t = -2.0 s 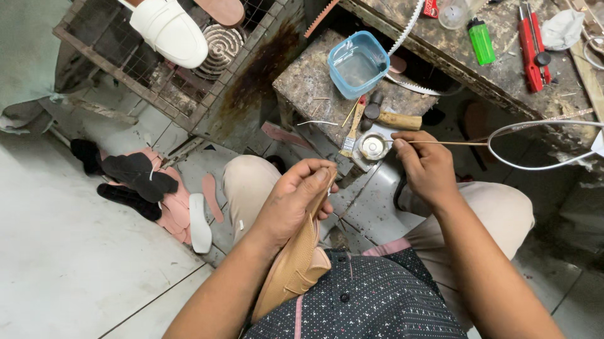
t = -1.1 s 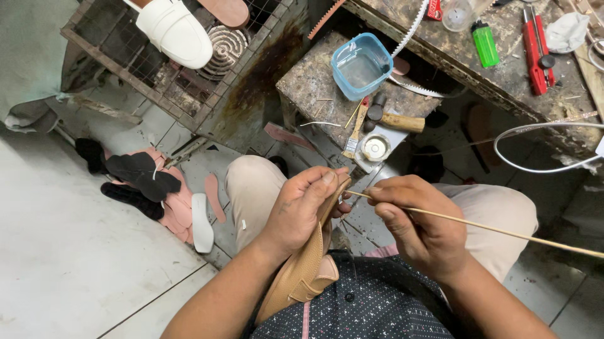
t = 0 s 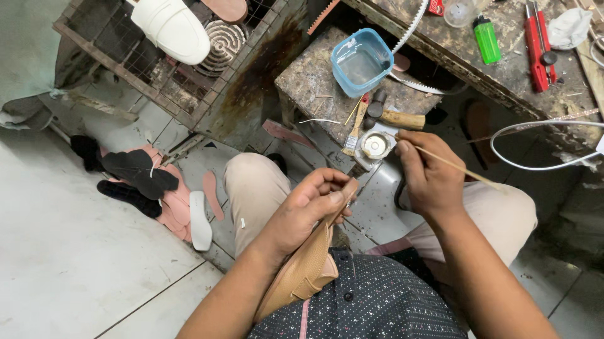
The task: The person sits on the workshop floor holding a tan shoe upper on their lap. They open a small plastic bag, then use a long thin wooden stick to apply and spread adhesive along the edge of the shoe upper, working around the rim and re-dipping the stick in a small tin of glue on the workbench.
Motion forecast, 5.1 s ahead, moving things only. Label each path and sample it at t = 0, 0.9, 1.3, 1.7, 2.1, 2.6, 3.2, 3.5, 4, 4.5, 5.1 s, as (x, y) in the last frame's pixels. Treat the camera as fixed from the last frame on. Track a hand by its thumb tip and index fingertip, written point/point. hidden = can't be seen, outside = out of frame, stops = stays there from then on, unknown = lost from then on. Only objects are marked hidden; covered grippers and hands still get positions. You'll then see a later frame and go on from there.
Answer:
long thin wooden stick: (445, 161) (459, 177) (431, 211) (372, 268) (404, 264) (438, 149) (478, 163) (447, 205) (374, 273) (472, 196) (438, 156)
left hand: (337, 192)/(350, 177) (326, 179)/(344, 189) (327, 179)/(344, 193) (328, 182)/(342, 179) (328, 179)/(344, 196) (322, 181)/(341, 188) (327, 182)/(344, 191) (326, 180)/(346, 192) (327, 185)/(342, 199) (326, 198)/(339, 185) (319, 190)/(332, 196)
right hand: (401, 147)/(401, 139) (396, 179)/(385, 175) (363, 201)/(360, 190) (336, 233)/(338, 213) (350, 225)/(350, 209) (400, 143)/(398, 139) (402, 165)/(392, 165) (370, 202)/(367, 195) (335, 234)/(338, 218) (401, 177)/(395, 168) (395, 151)/(391, 148)

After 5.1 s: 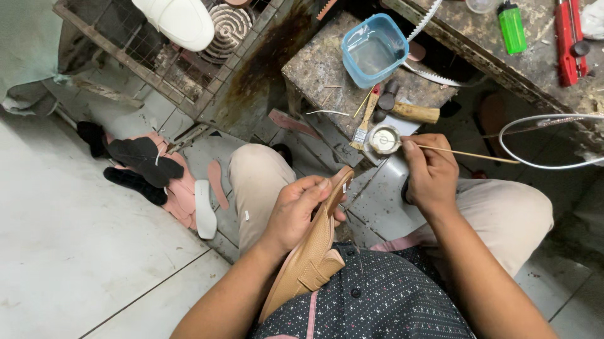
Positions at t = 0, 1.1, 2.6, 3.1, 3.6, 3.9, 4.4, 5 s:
long thin wooden stick: (451, 152) (380, 264) (380, 258) (439, 225) (442, 150) (465, 138) (410, 175) (384, 212)
left hand: (325, 185)/(338, 191) (330, 184)/(338, 191) (323, 187)/(335, 195) (323, 188)/(333, 196) (333, 192)/(344, 196) (326, 187)/(342, 195) (330, 189)/(342, 203) (334, 190)/(344, 204)
right hand: (406, 146)/(401, 142) (350, 229)/(351, 212) (343, 224)/(344, 208) (376, 194)/(376, 187) (403, 142)/(403, 136) (405, 149)/(398, 152) (358, 199)/(358, 192) (347, 206)/(351, 195)

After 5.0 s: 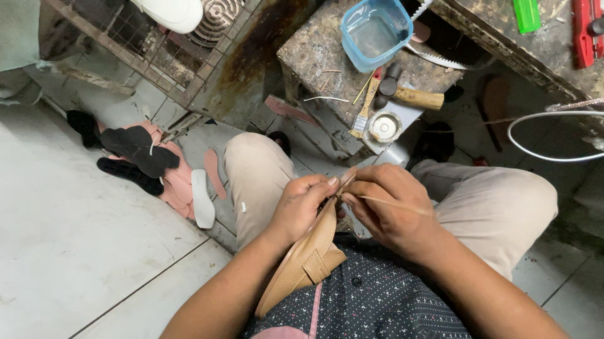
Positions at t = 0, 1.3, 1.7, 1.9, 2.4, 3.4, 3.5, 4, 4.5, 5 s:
long thin wooden stick: (385, 203) (439, 131) (441, 133) (468, 131) (420, 172) (431, 190) (432, 189) (478, 142) (441, 126) (446, 132)
left hand: (333, 180)/(344, 194) (343, 188)/(355, 186) (334, 183)/(349, 191) (333, 182)/(348, 194) (335, 181)/(346, 198) (333, 180)/(346, 198) (334, 179)/(347, 196) (336, 188)/(348, 183) (330, 181)/(345, 191) (329, 179)/(344, 187)
right hand: (347, 197)/(351, 186) (402, 129)/(404, 121) (398, 130)/(399, 123) (397, 154)/(395, 152) (360, 192)/(362, 182) (363, 189)/(368, 180) (363, 192)/(366, 183) (400, 143)/(403, 138) (398, 126)/(398, 122) (402, 131)/(401, 126)

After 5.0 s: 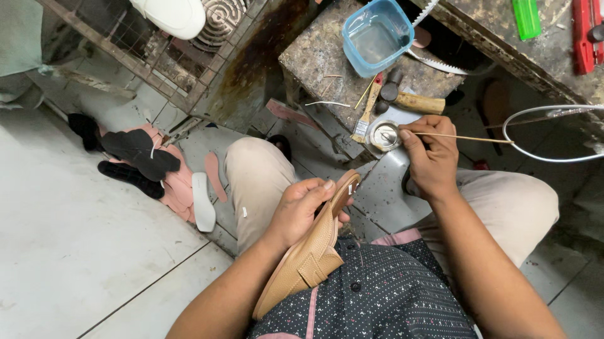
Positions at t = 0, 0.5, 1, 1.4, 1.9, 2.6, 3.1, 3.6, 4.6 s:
tan shoe: (311, 248) (312, 249) (313, 249) (312, 248) (307, 228) (316, 222) (307, 226) (303, 235) (323, 253)
long thin wooden stick: (447, 137) (443, 152) (420, 164) (375, 263) (447, 249) (349, 225) (347, 231) (352, 225) (477, 291)
left hand: (330, 184)/(345, 191) (333, 185)/(344, 201) (334, 185)/(342, 201) (332, 183)/(339, 198) (326, 173)/(338, 164) (299, 173)/(328, 151) (286, 178)/(320, 162) (283, 196)/(317, 178) (325, 207)/(353, 221)
right hand: (403, 135)/(402, 130) (381, 179)/(380, 176) (361, 189)/(363, 181) (344, 221)/(347, 207) (382, 204)/(381, 189) (326, 222)/(334, 178) (324, 235)/(333, 189) (333, 225)/(337, 190) (371, 247)/(381, 235)

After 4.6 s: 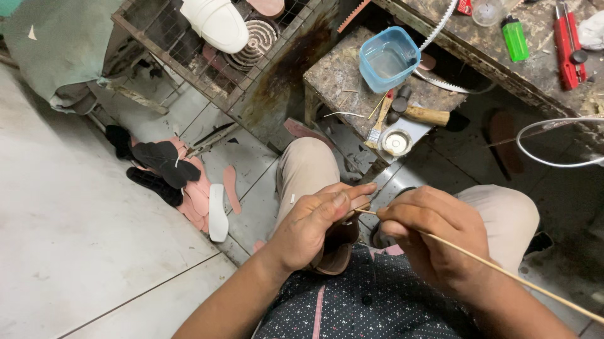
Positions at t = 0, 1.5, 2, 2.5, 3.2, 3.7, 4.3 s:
tan shoe: (335, 240) (288, 173) (271, 175) (285, 179) (395, 233) (393, 230) (388, 225)
long thin wooden stick: (477, 259) (466, 148) (457, 147) (463, 154) (512, 224) (501, 197) (505, 216)
left hand: (338, 195)/(363, 214) (251, 191)/(278, 168) (215, 174)/(248, 161) (226, 202)/(255, 179) (362, 184)/(395, 203) (367, 181)/(395, 202) (374, 182)/(401, 200)
right hand: (380, 224)/(389, 211) (425, 137)/(423, 128) (423, 142)/(423, 139) (426, 145)/(423, 140) (451, 223)/(449, 210) (428, 206)/(425, 191) (412, 209)/(417, 191)

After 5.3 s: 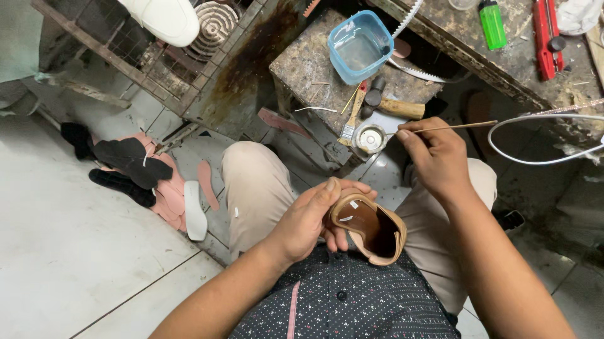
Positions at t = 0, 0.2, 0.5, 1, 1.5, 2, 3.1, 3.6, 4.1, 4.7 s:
tan shoe: (368, 226) (369, 226) (370, 225) (371, 223) (369, 225) (364, 225) (354, 234) (353, 233) (354, 234) (358, 230)
long thin wooden stick: (440, 128) (434, 127) (427, 127) (476, 149) (445, 164) (475, 186) (444, 180) (434, 198) (452, 214) (465, 190)
left hand: (330, 179)/(365, 190) (332, 184)/(364, 191) (333, 182)/(365, 188) (334, 180)/(366, 185) (335, 182)/(364, 187) (325, 185)/(357, 187) (322, 199)/(349, 212) (329, 195)/(350, 215) (332, 196)/(356, 214) (321, 187)/(354, 202)
right hand: (403, 133)/(403, 127) (397, 134)/(396, 130) (393, 132)/(391, 131) (388, 176)/(384, 166) (372, 187)/(371, 180) (385, 176)/(386, 168) (383, 180)/(379, 170) (368, 210)/(361, 203) (367, 215)/(367, 203) (387, 172)/(390, 163)

